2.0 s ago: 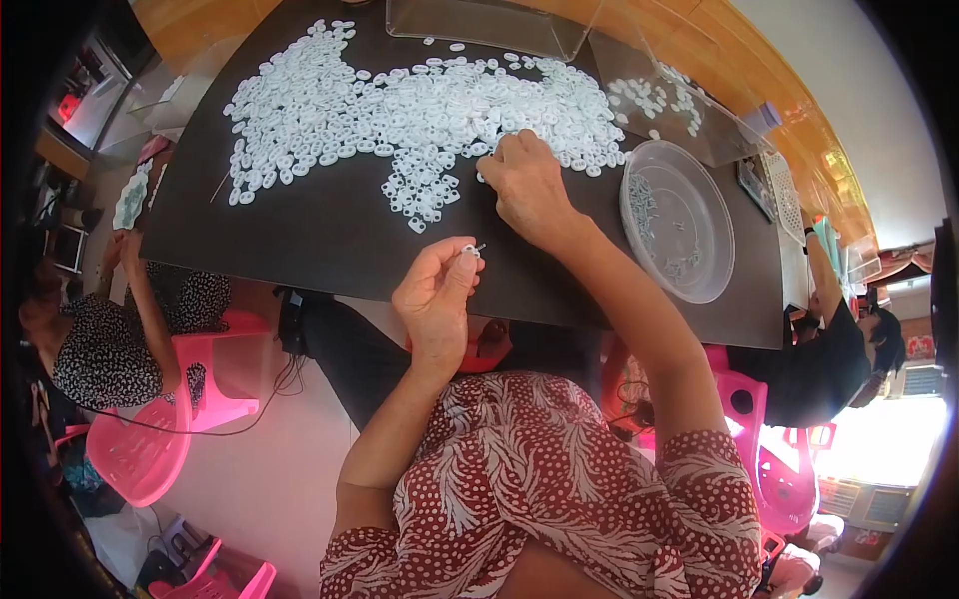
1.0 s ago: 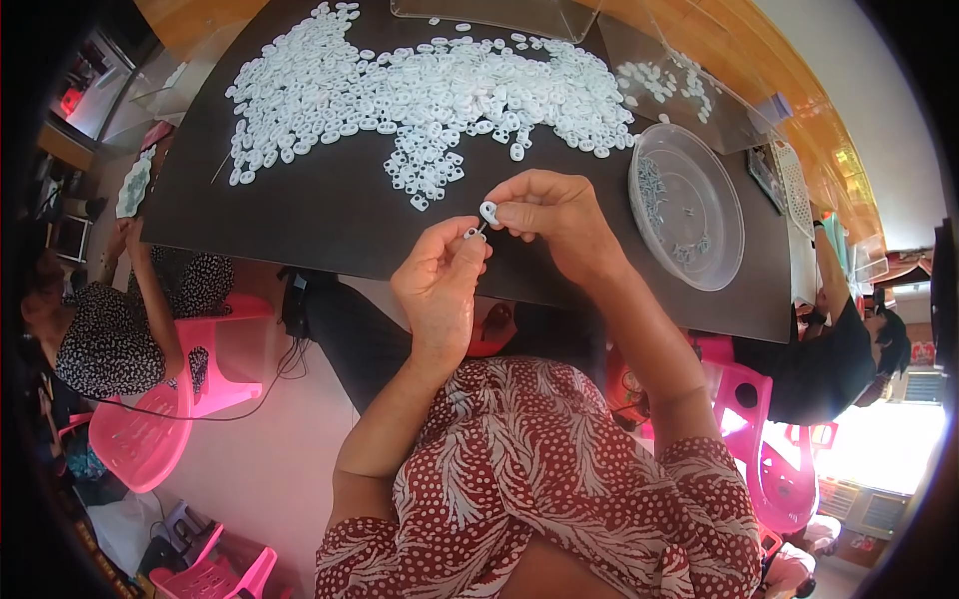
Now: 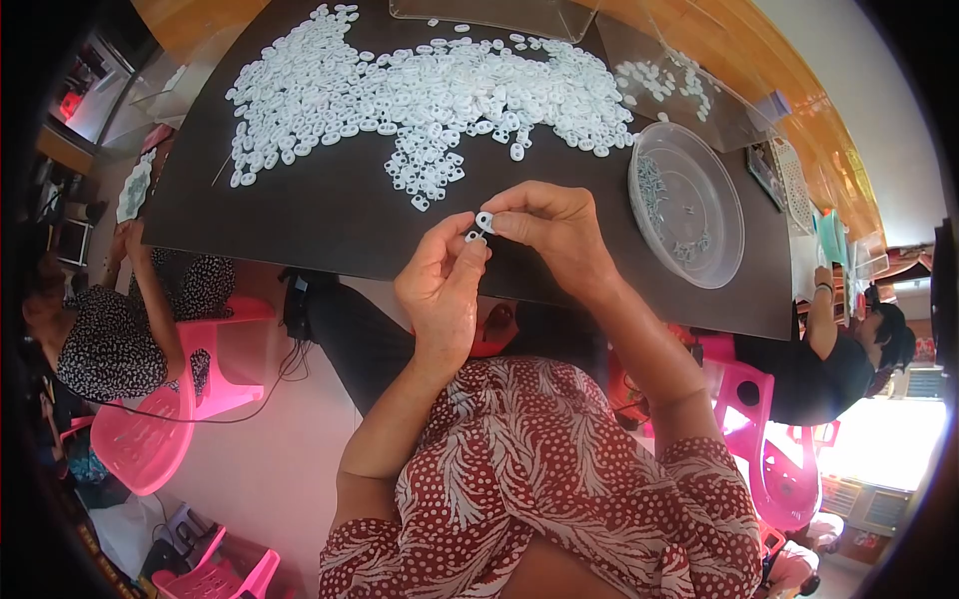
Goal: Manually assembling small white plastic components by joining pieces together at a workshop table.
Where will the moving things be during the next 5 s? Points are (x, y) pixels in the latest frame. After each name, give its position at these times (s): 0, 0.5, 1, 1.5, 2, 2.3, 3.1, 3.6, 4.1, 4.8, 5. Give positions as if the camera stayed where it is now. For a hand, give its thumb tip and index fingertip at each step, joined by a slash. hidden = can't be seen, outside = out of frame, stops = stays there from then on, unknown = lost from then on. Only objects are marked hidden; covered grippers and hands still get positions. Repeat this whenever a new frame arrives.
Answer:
white oval plastic cover: (482, 224) (481, 231) (485, 229) (489, 231) (491, 234) (489, 239) (479, 255) (480, 249) (489, 236) (707, 71) (734, 54)
small white plastic insert: (472, 237) (480, 240) (484, 242) (487, 244) (490, 245) (488, 249) hidden hidden hidden hidden hidden
left hand: (480, 243)/(473, 216) (479, 238)/(471, 213) (474, 228)/(476, 213) (472, 234)/(478, 218) (475, 239)/(481, 220) (474, 249)/(478, 223) (459, 262)/(467, 244) (457, 255)/(465, 242) (467, 238)/(477, 237) (515, 163)/(513, 159) (509, 162)/(504, 162)

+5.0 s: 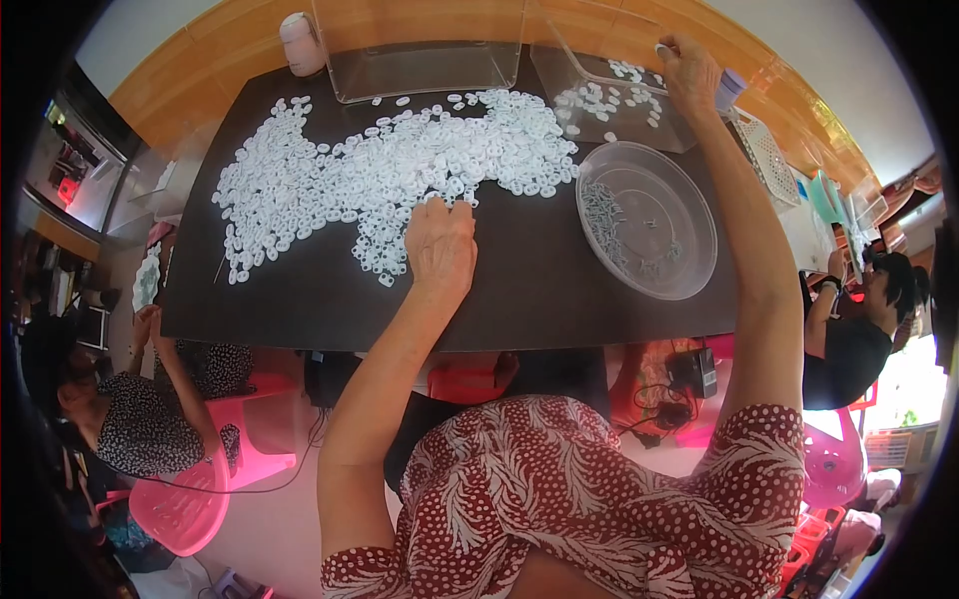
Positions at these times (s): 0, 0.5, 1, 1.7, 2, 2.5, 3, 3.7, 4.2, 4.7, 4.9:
small white plastic insert: hidden hidden (472, 203) (472, 223) (473, 233) (473, 251) (463, 280) (479, 293) (482, 298) stops
left hand: (465, 222)/(459, 223) (446, 245)/(451, 244) (453, 256)/(457, 253) (442, 252)/(443, 238) (438, 251)/(438, 240) (469, 276)/(464, 267) (457, 276)/(458, 277) (470, 291)/(469, 281) (477, 296)/(477, 288) unknown
right hand: (662, 45)/(664, 39) (531, 162)/(518, 156) (481, 206)/(481, 201) (473, 201)/(477, 200) (486, 217)/(489, 212) (475, 248)/(473, 236) (475, 279)/(472, 278) (492, 303)/(494, 309) (666, 224)/(661, 218) (653, 213)/(648, 204) (647, 197)/(642, 188)

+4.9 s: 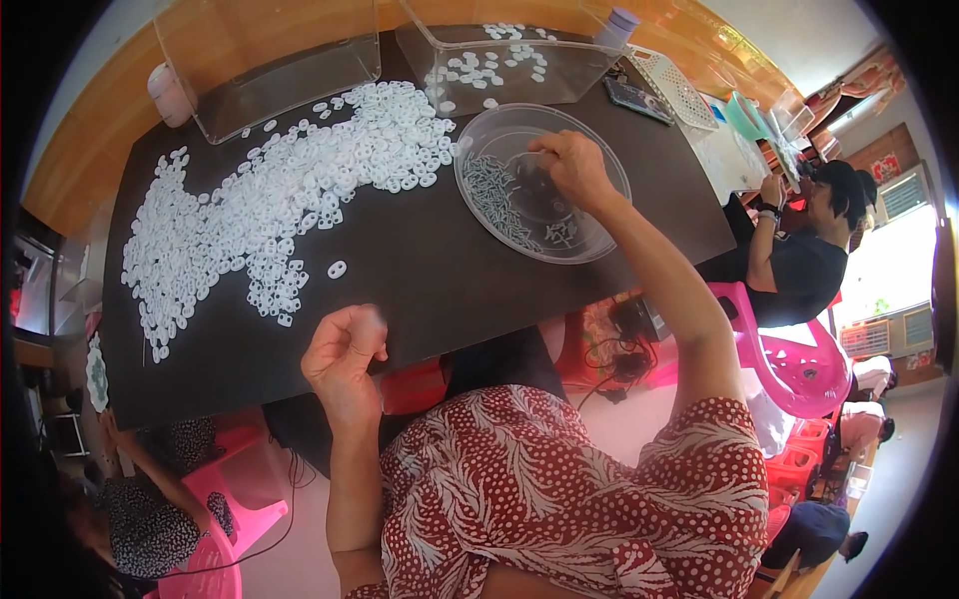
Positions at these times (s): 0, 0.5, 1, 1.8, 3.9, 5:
white oval plastic cover: (337, 270) (337, 270) (337, 270) (337, 270) (342, 304) (329, 329)
small white plastic insert: (377, 320) (376, 323) (361, 316) (359, 338) (328, 340) (334, 340)
small metal pin: hidden hidden hidden (365, 330) (330, 331) (333, 332)
left hand: (369, 318)/(369, 311) (368, 320)/(369, 313) (358, 316)/(361, 309) (355, 337)/(360, 331) (325, 342)/(322, 325) (336, 343)/(323, 322)
right hand: (544, 157)/(536, 149) (526, 153)/(526, 152) (447, 232)/(445, 224) (374, 329)/(368, 317) (350, 295)/(340, 292) (339, 318)/(334, 315)

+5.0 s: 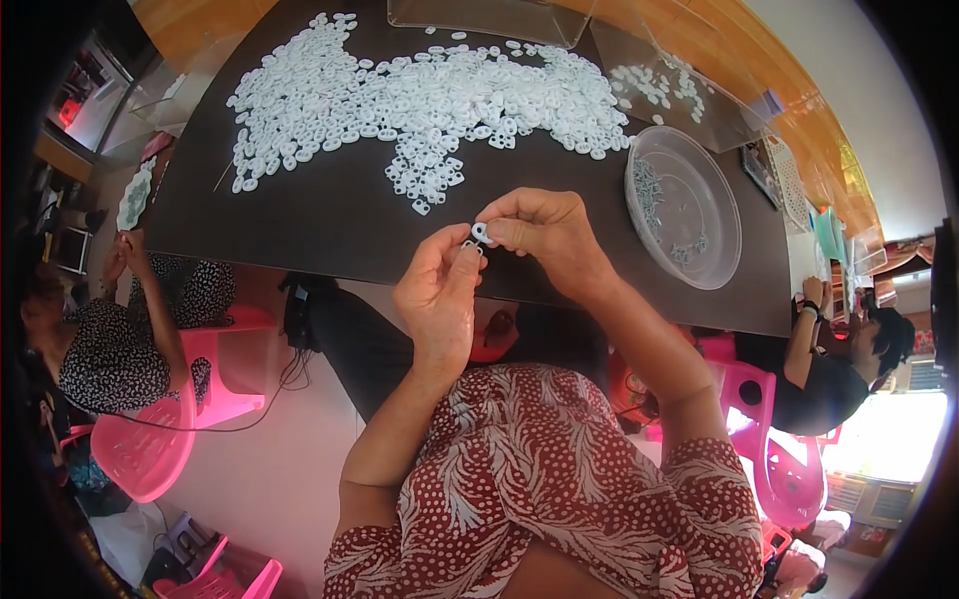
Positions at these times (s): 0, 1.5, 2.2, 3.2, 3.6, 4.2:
white oval plastic cover: (481, 232) (483, 241) (484, 247) (484, 257) (479, 254) (481, 266)
left hand: (474, 250)/(468, 226) (470, 246)/(473, 226) (475, 255)/(475, 234) (472, 260)/(477, 249) (464, 256)/(469, 239) (464, 272)/(469, 256)
right hand: (493, 228)/(483, 224) (492, 260)/(489, 232) (489, 272)/(489, 238) (492, 271)/(488, 242) (487, 272)/(487, 244) (484, 272)/(490, 254)

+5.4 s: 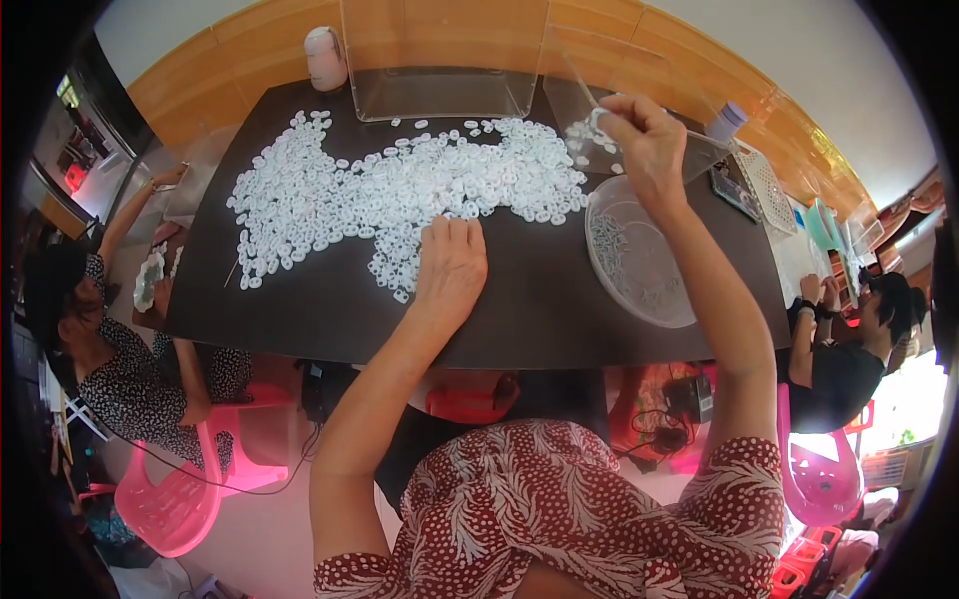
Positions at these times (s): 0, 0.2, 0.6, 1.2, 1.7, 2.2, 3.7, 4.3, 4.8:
white oval plastic cover: (596, 118) (615, 84) hidden hidden hidden hidden hidden hidden hidden
small white plastic insert: hidden hidden hidden hidden (455, 247) (458, 296) (499, 317) (484, 329) (476, 332)
left hand: (469, 250)/(471, 233) (470, 252)/(471, 236) (449, 266)/(462, 246) (457, 234)/(452, 234) (458, 256)/(450, 254) (466, 294)/(466, 290) (500, 317)/(501, 313) (483, 330)/(485, 325) (480, 332)/(482, 328)
right hand: (605, 119)/(605, 109) (619, 86)/(620, 78) (630, 67)/(632, 53) (527, 187)/(524, 181) (482, 239)/(471, 225) (625, 234)/(620, 224) (578, 295)/(579, 284) (503, 330)/(504, 321) (491, 333)/(493, 325)

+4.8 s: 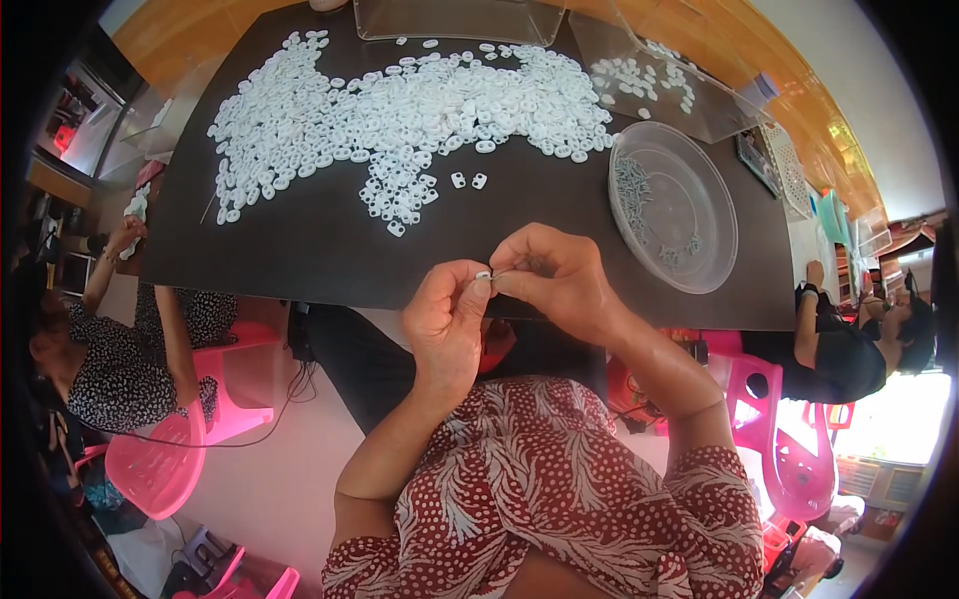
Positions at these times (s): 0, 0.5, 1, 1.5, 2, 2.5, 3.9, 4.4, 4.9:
small white plastic insert: (482, 276) (479, 277) (468, 274) (462, 268) (453, 258) (452, 259) (438, 248) (441, 262) (450, 267)
small metal pin: (493, 276) (488, 275) (478, 273) (472, 264) (465, 255) (464, 254) (446, 240) (450, 254) (459, 259)
white oval plastic cover: (485, 145) (485, 145) (485, 145) (485, 145) (487, 147) (489, 169) (475, 237) (470, 239) (465, 246)
left hand: (487, 276)/(489, 271) (481, 279)/(482, 273) (470, 280)/(470, 269) (463, 271)/(465, 259) (456, 263)/(456, 242) (454, 261)/(453, 242) (441, 252)/(439, 231) (442, 264)/(439, 246) (453, 272)/(448, 251)
right hand: (499, 278)/(502, 269) (495, 278)/(496, 265) (487, 278)/(488, 268) (483, 265)/(488, 267) (512, 152)/(497, 145) (514, 167)/(496, 162) (484, 224)/(477, 229) (479, 237)/(469, 234) (477, 245)/(471, 239)

